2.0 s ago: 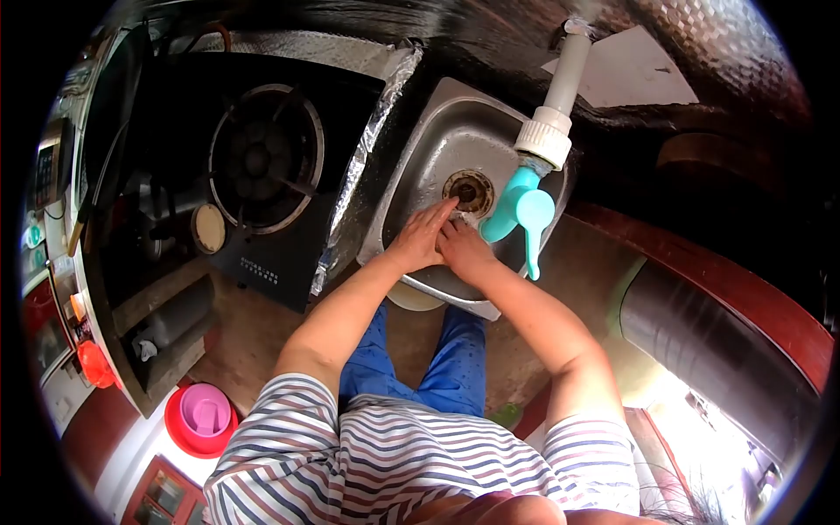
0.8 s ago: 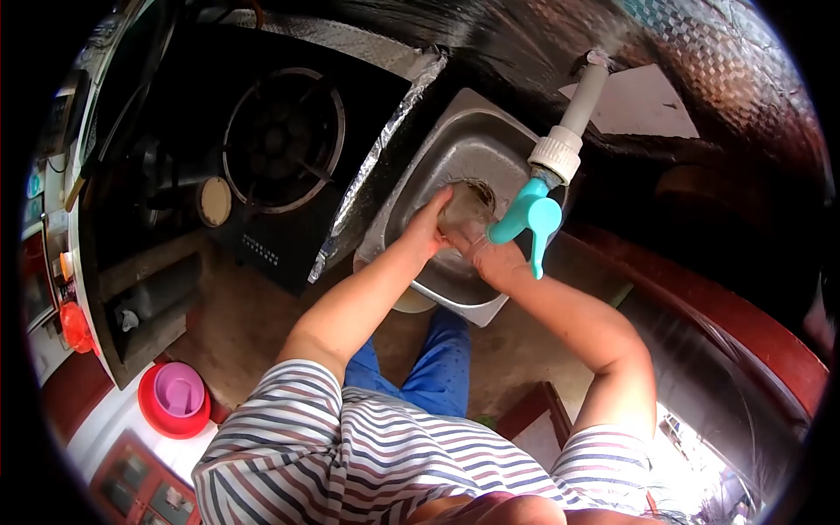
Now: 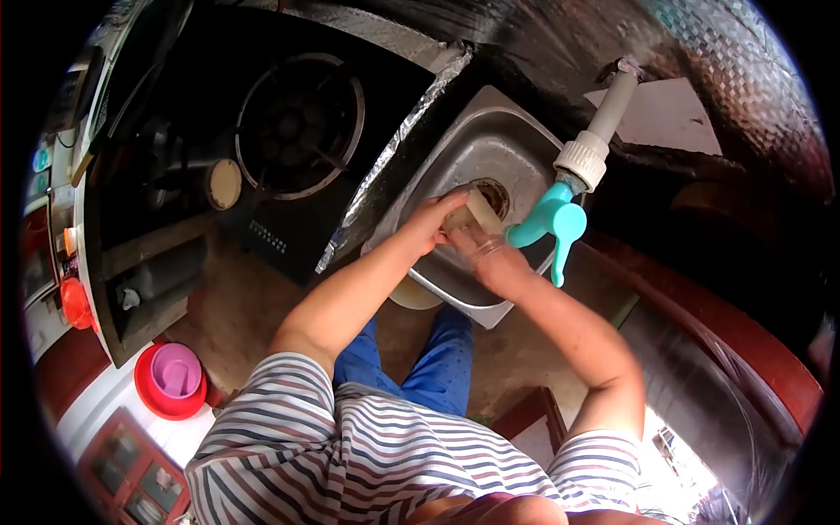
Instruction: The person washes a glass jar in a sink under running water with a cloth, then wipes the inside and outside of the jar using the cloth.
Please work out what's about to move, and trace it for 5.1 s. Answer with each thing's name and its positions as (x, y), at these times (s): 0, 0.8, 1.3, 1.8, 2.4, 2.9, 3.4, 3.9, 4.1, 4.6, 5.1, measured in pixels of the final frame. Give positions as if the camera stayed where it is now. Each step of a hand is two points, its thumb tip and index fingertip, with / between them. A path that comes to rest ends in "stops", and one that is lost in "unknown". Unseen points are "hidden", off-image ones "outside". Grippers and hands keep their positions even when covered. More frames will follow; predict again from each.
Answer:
clear jar with beige label: (474, 224) (478, 228) (478, 232) (475, 221) (478, 223) (474, 220) (477, 225) (471, 234) (473, 236) (453, 228) (466, 223)
grey-white dishcloth: (462, 219) (475, 228) (467, 227) (490, 247) (476, 245) (480, 218) (483, 256) (472, 236) (482, 251) (496, 206) (505, 199)
left hand: (462, 194)/(472, 198) (474, 202)/(484, 187) (471, 201)/(477, 219) (461, 187)/(473, 182) (473, 206)/(466, 181) (467, 197)/(468, 181) (467, 242)/(465, 181) (464, 210)/(467, 230) (458, 215)/(455, 184) (427, 208)/(441, 225) (439, 203)/(460, 216)
right hand: (469, 257)/(456, 217) (483, 245)/(485, 213) (472, 246)/(468, 232) (503, 228)/(495, 218) (483, 240)/(492, 234) (491, 234)/(493, 225) (484, 249)/(490, 231) (500, 237)/(501, 222) (494, 247)/(496, 238) (528, 213)/(535, 205) (525, 226)/(529, 208)

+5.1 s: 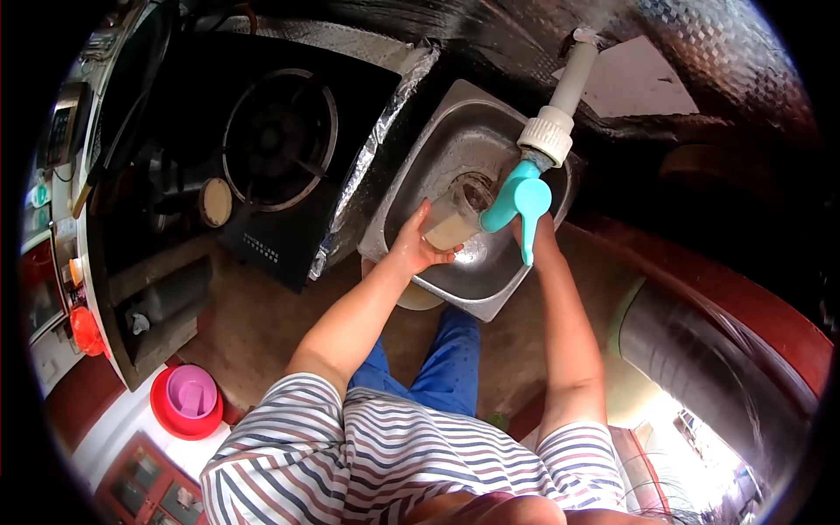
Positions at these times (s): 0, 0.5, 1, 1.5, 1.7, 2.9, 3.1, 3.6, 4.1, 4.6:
clear jar with beige label: (453, 218) (467, 228) (475, 224) (474, 217) (473, 218) (464, 226) (471, 216) (460, 238) (456, 242) (458, 254)
grey-white dishcloth: (486, 188) (494, 181) (502, 173) stops
turquoise tap handle: (532, 209) (532, 209) (528, 223) (543, 231) (536, 226) (529, 207) stops
left hand: (423, 200)/(447, 212) (445, 196)/(479, 211) (456, 191)/(488, 202) (461, 186)/(494, 204) (460, 187)/(491, 204) (461, 191)/(465, 192) (461, 190)/(468, 193) (444, 207)/(454, 225) (438, 202)/(454, 223) (456, 218)/(459, 242)
right hand: (512, 214)/(514, 196) (520, 264)/(502, 210) (515, 270)/(498, 197) (543, 250)/(512, 194) (542, 269)/(502, 191) (449, 252)/(479, 212) (451, 239)/(482, 200) (472, 201)/(462, 205) (465, 200)/(455, 211) (472, 215)/(464, 226)

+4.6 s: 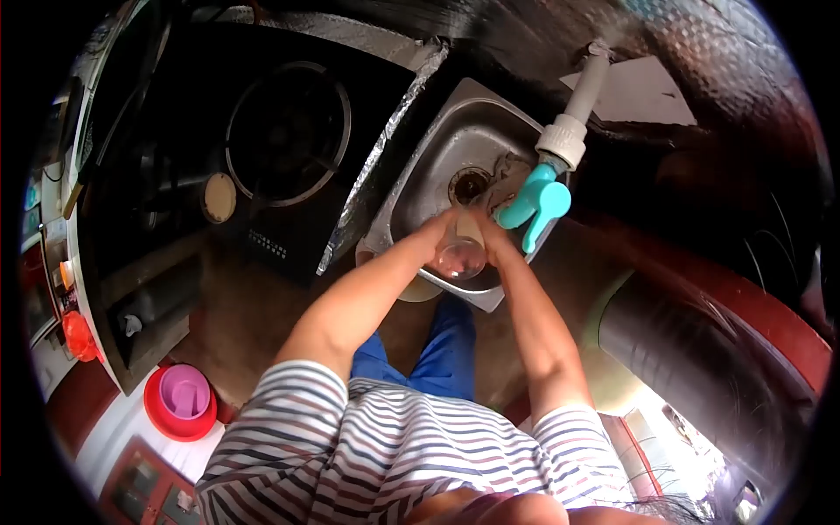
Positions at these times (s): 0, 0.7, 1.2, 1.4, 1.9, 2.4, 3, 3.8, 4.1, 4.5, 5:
clear jar with beige label: (461, 247) (448, 226) (452, 228) (450, 228) (450, 228) (450, 228) (450, 228) (463, 238) (468, 241) (470, 237) (490, 237)
grey-white dishcloth: (508, 175) (491, 198) (510, 187) (507, 181) (499, 167) (503, 158) (488, 172) (516, 198) (524, 206) (566, 250) (604, 304)
left hand: (460, 212)/(461, 235) (438, 250)/(432, 235) (442, 243)/(444, 223) (475, 194)/(480, 162) (495, 181)/(495, 153) (489, 192)/(487, 166) (499, 146)/(498, 141) (499, 158)/(491, 152) (478, 223)/(475, 208) (463, 240)/(460, 237) (452, 222)/(463, 234)
right hand: (474, 209)/(465, 219) (508, 190)/(512, 185) (530, 187)/(530, 172) (512, 195)/(509, 182) (509, 155)/(505, 142) (489, 173)/(489, 158) (506, 164)/(474, 161) (493, 169)/(501, 164) (505, 212)/(526, 194) (570, 231)/(546, 229) (615, 280)/(587, 271)

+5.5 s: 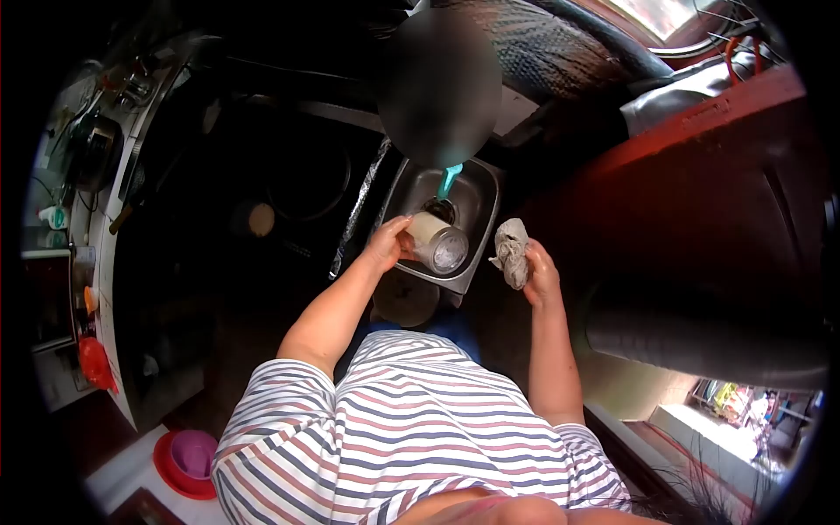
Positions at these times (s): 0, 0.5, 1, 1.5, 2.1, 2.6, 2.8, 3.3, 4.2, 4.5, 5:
clear jar with beige label: (437, 243) (437, 235) (455, 227) (463, 221) (455, 219) (490, 237) (490, 231) (477, 227) (423, 304) (446, 301) (442, 226)
grey-white dishcloth: (512, 252) (545, 268) (550, 252) (545, 261) (517, 255) (505, 292) (505, 285) (500, 279) (450, 246) (474, 251) (480, 281)
left hand: (406, 218)/(418, 221) (411, 212)/(411, 217) (428, 210)/(426, 216) (445, 205)/(437, 213) (418, 193)/(413, 208) (478, 281)/(471, 282) (477, 279)/(476, 277) (444, 206)/(454, 172) (390, 295)/(429, 236) (447, 300)/(473, 216) (391, 189)/(445, 192)
right hand: (528, 247)/(517, 236) (568, 262)/(556, 247) (571, 249)/(568, 240) (559, 246)/(557, 232) (528, 228)/(522, 221) (533, 239)/(528, 228) (513, 246)/(523, 230) (523, 239)/(522, 228) (472, 213)/(476, 208) (471, 189)/(472, 190) (473, 247)/(465, 235)

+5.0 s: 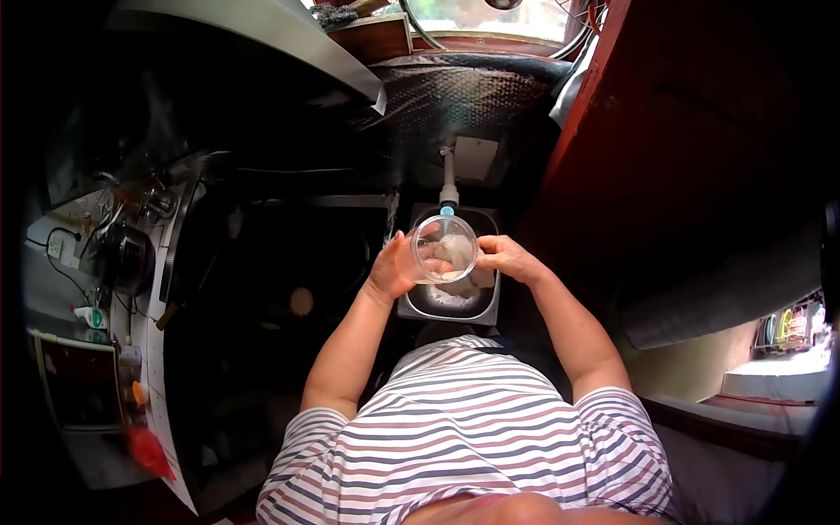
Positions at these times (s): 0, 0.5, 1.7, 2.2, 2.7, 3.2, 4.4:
clear jar with beige label: (442, 249) (397, 266) (467, 298) (483, 289) (499, 306) (489, 299) (498, 285)
grey-white dishcloth: (466, 260) (416, 320) (498, 400) (452, 444) (449, 487) (474, 496) outside
left hand: (397, 229)/(439, 226) (366, 263)/(381, 232) (447, 274)/(455, 239) (445, 328)/(448, 235) (480, 346)/(472, 240) (476, 294)/(452, 234) (457, 320)/(418, 199)
right hand: (474, 263)/(467, 257) (502, 258)/(499, 250) (435, 300)/(421, 286) (481, 268)/(450, 246) (486, 293)/(456, 263) (454, 307)/(446, 289) (498, 300)/(451, 242)

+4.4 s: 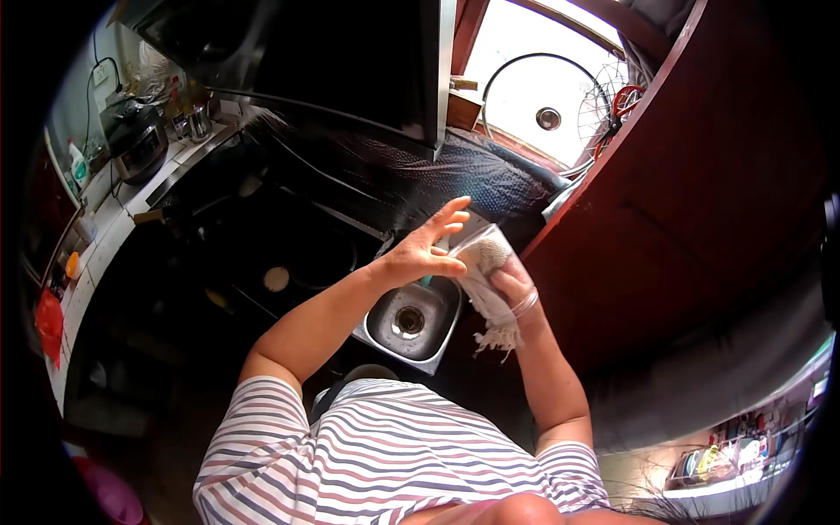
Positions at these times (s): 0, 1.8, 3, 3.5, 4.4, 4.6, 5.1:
clear jar with beige label: (493, 270) (464, 280) (464, 278) (489, 290) (474, 275) (471, 281) (468, 280)
grey-white dishcloth: (490, 286) (503, 296) (491, 291) (506, 306) (496, 272) (488, 288) (454, 299)
left hand: (471, 270)/(468, 201) (459, 240)/(462, 258) (471, 242)/(466, 256) (482, 259)/(493, 249) (464, 237)/(473, 260) (459, 243)/(468, 260) (467, 248)/(483, 240)
right hand: (494, 274)/(472, 237) (493, 265)/(464, 258) (433, 271)/(438, 253) (467, 282)/(461, 279) (451, 279)/(447, 280) (453, 285)/(438, 272) (478, 261)/(455, 245)

